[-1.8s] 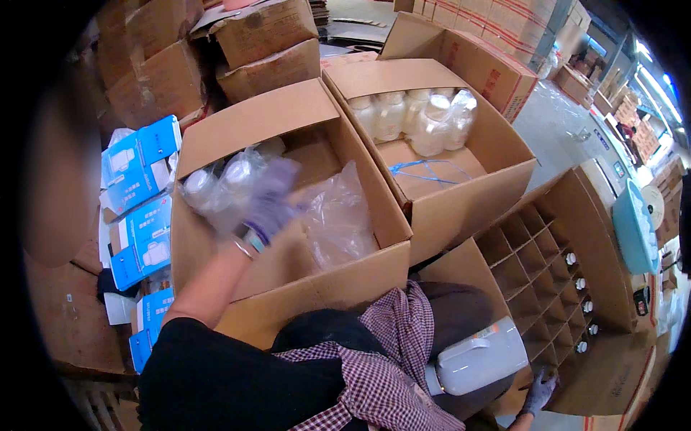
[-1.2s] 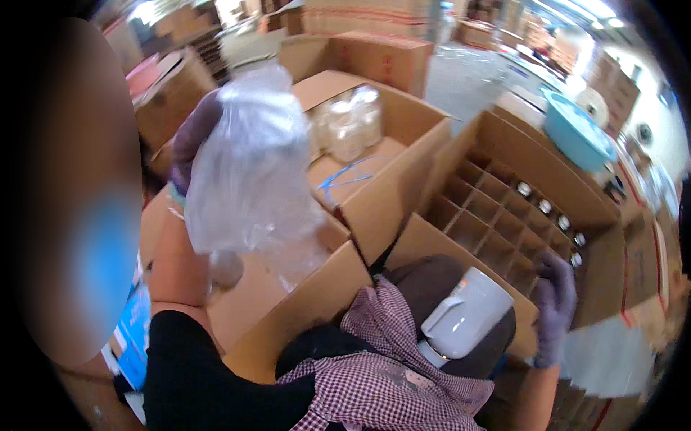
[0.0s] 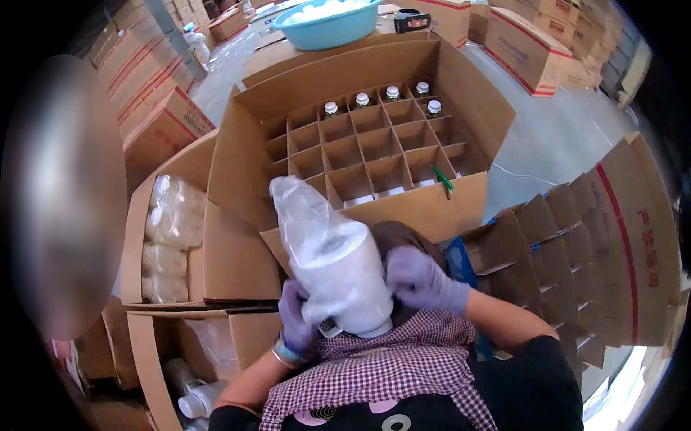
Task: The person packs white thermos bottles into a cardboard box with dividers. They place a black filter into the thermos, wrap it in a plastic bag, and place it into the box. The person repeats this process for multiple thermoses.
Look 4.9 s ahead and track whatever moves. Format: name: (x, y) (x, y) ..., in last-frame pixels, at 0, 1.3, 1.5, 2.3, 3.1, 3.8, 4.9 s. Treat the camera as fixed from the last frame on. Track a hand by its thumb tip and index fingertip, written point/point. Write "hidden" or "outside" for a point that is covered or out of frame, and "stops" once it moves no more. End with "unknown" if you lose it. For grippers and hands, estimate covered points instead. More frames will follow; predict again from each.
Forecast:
white thermos with handle: (351, 280) (580, 317) hidden hidden hidden hidden hidden
clear plastic bag: (322, 253) (583, 313) hidden hidden hidden hidden hidden
white thermos with handle: (205, 401) hidden hidden (184, 395) (321, 287) (286, 263) (465, 160)
white thermos cap: (189, 406) hidden hidden (163, 393) (393, 292) (402, 150) (402, 150)
white thermos base with black center: hidden hidden hidden hidden hidden (226, 277) (357, 196)
left hand: (325, 296)/(305, 293) (255, 255)/(256, 244) (199, 304)/(195, 295) (178, 385)/(157, 395) (269, 300)/(263, 284) (222, 293)/(225, 273) (365, 177)/(350, 165)
right hand: (396, 284)/(393, 279) (586, 320)/(596, 322) (595, 300)/(598, 299) (417, 203)/(408, 181) (401, 301)/(394, 273) (341, 222)/(334, 225) (505, 203)/(518, 189)

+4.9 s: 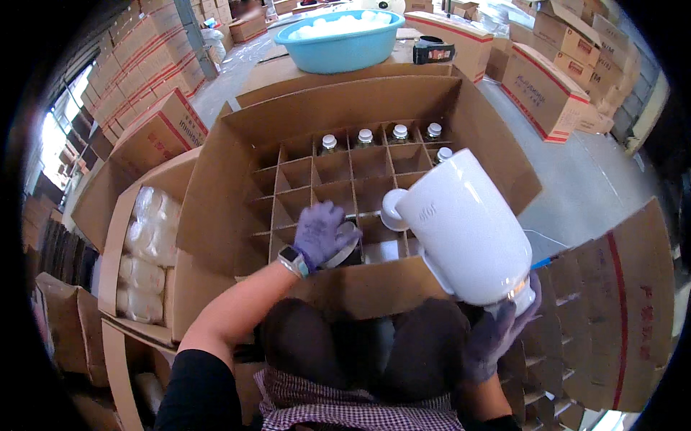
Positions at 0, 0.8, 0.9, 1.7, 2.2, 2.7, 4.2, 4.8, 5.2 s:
white thermos with handle: (470, 232) (420, 229) (422, 267) (318, 406) outside outside outside (284, 407) (303, 383)
white thermos cap: (396, 208) (396, 208) (396, 208) (396, 208) (396, 208) (396, 208) (360, 373) hidden hidden
white thermos base with black center: (343, 244) hidden hidden (350, 265) (350, 265) (350, 265) (350, 265) (341, 257) (337, 254)
silver glass liner with white stopper: (329, 144) (294, 124) (257, 208) (293, 382) outside outside (241, 393) (267, 383) (285, 375)
left hand: (353, 231)/(338, 215) (280, 138)/(268, 95) (252, 232)/(201, 127) (277, 370)/(271, 340) (300, 406)/(293, 359) (284, 422)/(278, 375) outside/(233, 420) (312, 368)/(290, 351) (366, 354)/(348, 330)
right hand: (508, 301)/(526, 277) (480, 284)/(477, 257) (498, 285)/(482, 255) (391, 331)/(389, 311) outside outside (343, 329)/(318, 355) (332, 249)/(336, 237) (341, 258)/(342, 248)

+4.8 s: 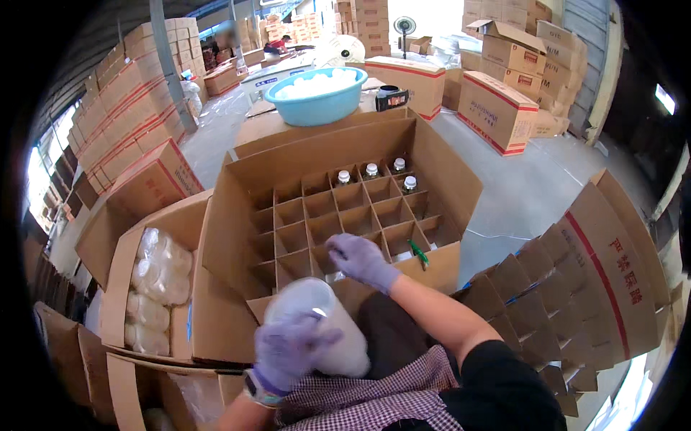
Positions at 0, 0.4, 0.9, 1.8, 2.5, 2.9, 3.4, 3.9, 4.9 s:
white thermos with handle: (324, 332) (332, 329) (332, 340) (332, 340) (341, 333) (339, 340) (333, 338) (339, 403) (366, 361)
white thermos base with black center: (339, 274) (335, 276) (290, 250) (280, 284) (330, 302) (328, 313) (327, 305) (340, 312) (370, 324)
silver glass liner with white stopper: (301, 344) (316, 333) (335, 318) (335, 318) hidden hidden hidden hidden hidden
left hand: (332, 340)/(313, 329) (373, 327)/(356, 311) (257, 264)/(281, 247) (308, 308)/(289, 268) (311, 321)/(324, 308) (310, 339)/(326, 328) (283, 307)/(275, 300) (368, 362)/(355, 326) (363, 384)/(342, 340)
right hand: (335, 259)/(336, 251) (339, 278)/(339, 271) (305, 231)/(299, 203) (299, 274)/(294, 256) (351, 307)/(337, 303) (352, 312)/(341, 317) (363, 327)/(350, 318) (356, 415)/(310, 394) (338, 351)/(322, 320)

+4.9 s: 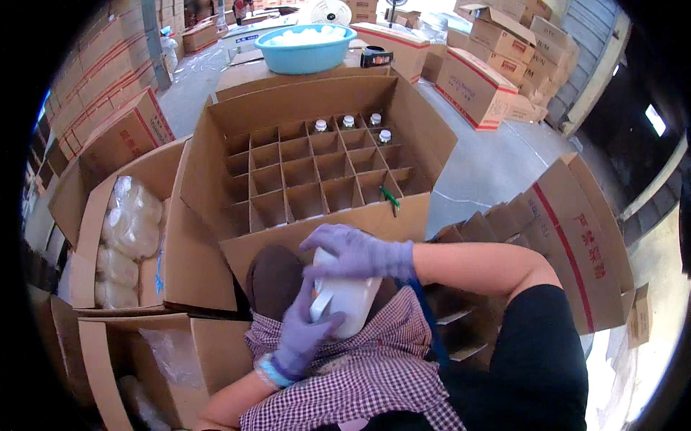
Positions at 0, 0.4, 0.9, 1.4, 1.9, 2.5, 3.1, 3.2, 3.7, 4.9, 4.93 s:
green-handled tool: (390, 198) (390, 198) (379, 180) (407, 309) (355, 211) (383, 203) (401, 198) stops
white thermos with handle: (345, 293) (349, 300) (329, 283) (353, 318) (346, 281) (325, 277) (325, 277) (325, 277) (325, 277) (333, 261) (340, 254)
white thermos cap: hidden hidden hidden hidden hidden (339, 322) (339, 322) (339, 322) (339, 322) (345, 298) (355, 291)
white thermos base with black center: (348, 256) (352, 260) (328, 250) (368, 305) (351, 250) (316, 238) (316, 238) (316, 238) (316, 238) hidden hidden
clear plastic bag: outside outside outside outside outside outside hidden hidden (252, 92) (342, 240) (352, 233)
left hand: (342, 321)/(317, 277) (331, 306)/(312, 280) (308, 298)/(306, 273) (315, 319)/(335, 287) (331, 317)/(301, 280) (153, 410)/(138, 414) unknown
right hand: (316, 283)/(300, 252) (333, 276)/(316, 251) (379, 189)/(380, 185) (407, 296)/(392, 301) (353, 216)/(358, 211) (403, 186)/(412, 178) (374, 172)/(366, 156) (327, 219)/(312, 190) (262, 154)/(256, 136) (352, 337)/(372, 284) (353, 333)/(378, 282)

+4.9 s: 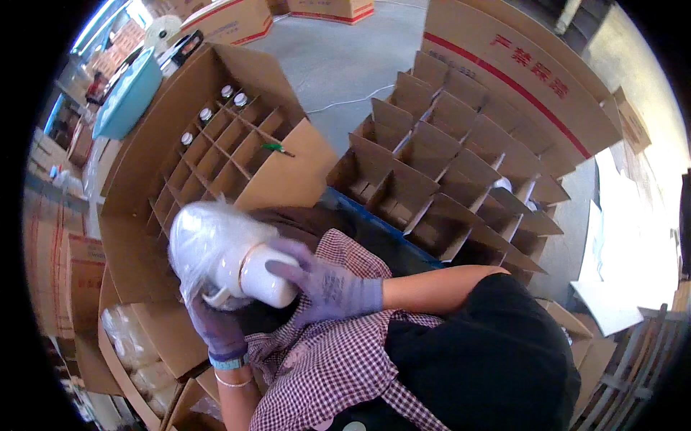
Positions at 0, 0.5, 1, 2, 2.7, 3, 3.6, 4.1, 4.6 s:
white thermos with handle: (229, 259) (499, 133) hidden hidden hidden hidden hidden hidden hidden
clear plastic bag: (207, 244) (490, 121) hidden hidden hidden hidden hidden hidden hidden
white thermos with handle: outside outside outside outside (264, 266) (177, 300) (185, 295) (211, 278) (282, 143)
white thermos cap: outside outside outside outside (323, 237) (193, 196) (234, 147) stops
white thermos base with black center: hidden hidden hidden hidden (214, 292) (194, 311) (168, 339) (178, 308) (217, 208)
left hand: (193, 285)/(201, 266) (271, 283)/(269, 266) (207, 425)/(207, 421) outside (253, 321)/(215, 304) (160, 340)/(163, 323) (173, 346)/(169, 331) (176, 315)/(180, 301) (230, 204)/(217, 206)
right hand: (294, 317)/(268, 265) (520, 153)/(544, 147) (471, 124)/(481, 116) (236, 223)/(212, 197) (317, 216)/(306, 232) (227, 209)/(197, 172) (199, 264)/(196, 252) (254, 267)/(224, 237) (318, 175)/(340, 126)

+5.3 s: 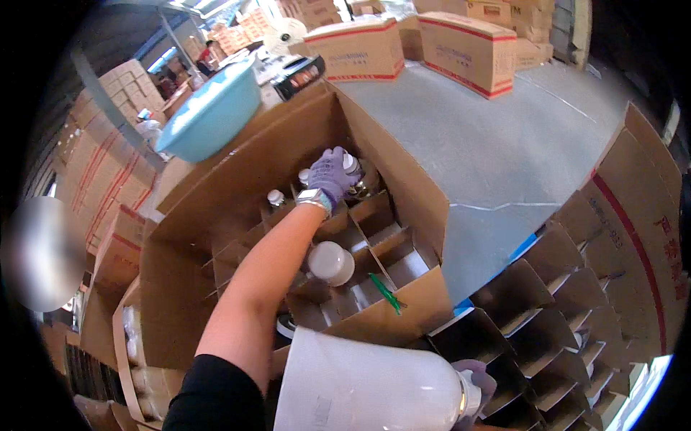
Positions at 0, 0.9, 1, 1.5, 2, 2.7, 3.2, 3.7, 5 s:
white thermos with handle: (373, 390) outside outside outside hidden hidden hidden hidden (214, 425)
white thermos cap: (330, 263) (330, 263) (330, 263) (330, 263) (330, 263) (330, 263) (330, 263) (330, 263) outside
silver glass liner with white stopper: (352, 175) (312, 358) (306, 388) outside hidden hidden hidden hidden hidden
left hand: (358, 174)/(343, 157) outside outside outside unknown
right hand: (462, 386)/(467, 366) (332, 418)/(330, 399) (337, 407)/(336, 393) outside unknown

